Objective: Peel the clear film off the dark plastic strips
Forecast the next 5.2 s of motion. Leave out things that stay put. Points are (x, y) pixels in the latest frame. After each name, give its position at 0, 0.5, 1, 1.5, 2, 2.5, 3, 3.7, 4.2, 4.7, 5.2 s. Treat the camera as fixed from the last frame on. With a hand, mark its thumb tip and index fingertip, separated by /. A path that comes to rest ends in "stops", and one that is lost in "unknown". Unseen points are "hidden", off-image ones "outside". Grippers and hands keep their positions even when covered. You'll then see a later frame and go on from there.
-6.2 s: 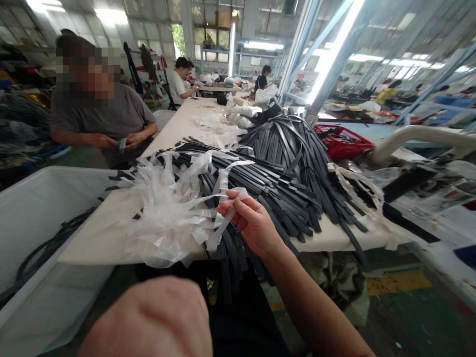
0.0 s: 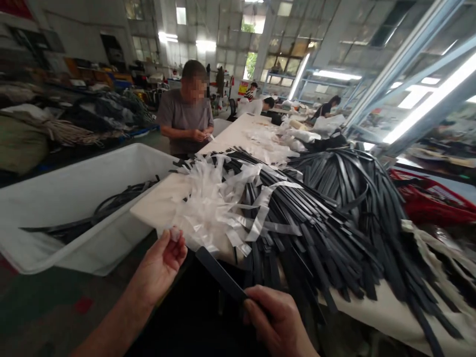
dark plastic strip: (225, 281) (215, 270) (210, 270) (210, 279) (221, 277) (219, 276) (223, 281) (242, 304) (230, 302) (212, 289) (164, 311)
clear film sleeve: (176, 234) (185, 240) (191, 251) (189, 263) (195, 267) (189, 267) (197, 270) (194, 266) (195, 272) (200, 276) (148, 293)
left hand: (172, 232)/(172, 231) (186, 242)/(186, 240) (199, 263)/(201, 261) (200, 272)/(203, 273) (204, 273)/(202, 276) (199, 271)/(199, 272) (207, 274)/(205, 278) (196, 271)/(197, 271) (198, 277)/(197, 279) (200, 280)/(205, 278) (103, 240)/(108, 233)
right hand: (243, 299)/(242, 316) (231, 285)/(227, 293) (222, 282)/(215, 280) (221, 287)/(213, 263) (233, 282)/(225, 259) (238, 279)/(231, 260) (234, 280)/(226, 264) (271, 327)/(259, 316) (259, 309)/(241, 314) (216, 295)/(209, 297) (235, 303)/(222, 322)

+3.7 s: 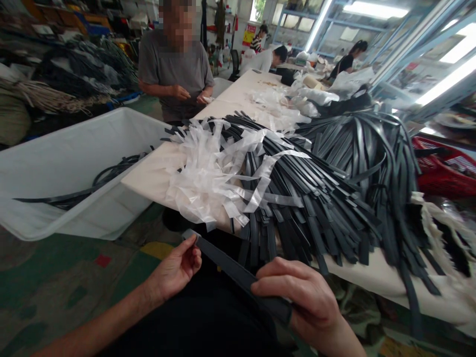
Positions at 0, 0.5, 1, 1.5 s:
dark plastic strip: (237, 273) (224, 270) (208, 257) (158, 279)
clear film sleeve: (190, 236) (191, 241) (196, 245) (139, 264)
left hand: (193, 240)/(193, 241) (195, 245)/(193, 248) (196, 249)/(202, 246) (91, 212)/(92, 205)
right hand: (264, 299)/(252, 291) (253, 281)/(234, 287) (210, 264)/(203, 265) (228, 275)/(215, 289)

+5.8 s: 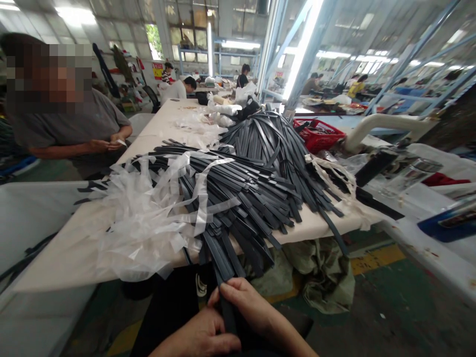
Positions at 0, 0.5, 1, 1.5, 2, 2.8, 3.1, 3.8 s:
dark plastic strip: (225, 297) (250, 294) (269, 306) (286, 286) (297, 279) (216, 208) (223, 200) (224, 246)
clear film sleeve: (219, 162) (219, 162) (219, 162) (219, 162) (220, 168) (218, 219) (222, 224) (203, 215)
left hand: (242, 350)/outside (246, 283)/(255, 284) (283, 353)/outside (208, 199)/(205, 201) (207, 161)/(207, 162) (215, 194)/(220, 192) (219, 228)/(222, 230) (206, 212)/(205, 217)

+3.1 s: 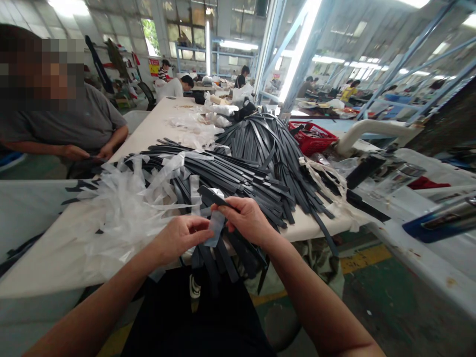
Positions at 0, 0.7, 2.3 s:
dark plastic strip: (217, 201) (217, 248) (218, 244)
clear film sleeve: (215, 226) (196, 216) (202, 201)
left hand: (212, 230)/(215, 231) (199, 213)/(198, 219) (227, 261)/(231, 261)
right hand: (217, 208)/(211, 212) (223, 255)/(230, 275) (231, 279)/(228, 295)

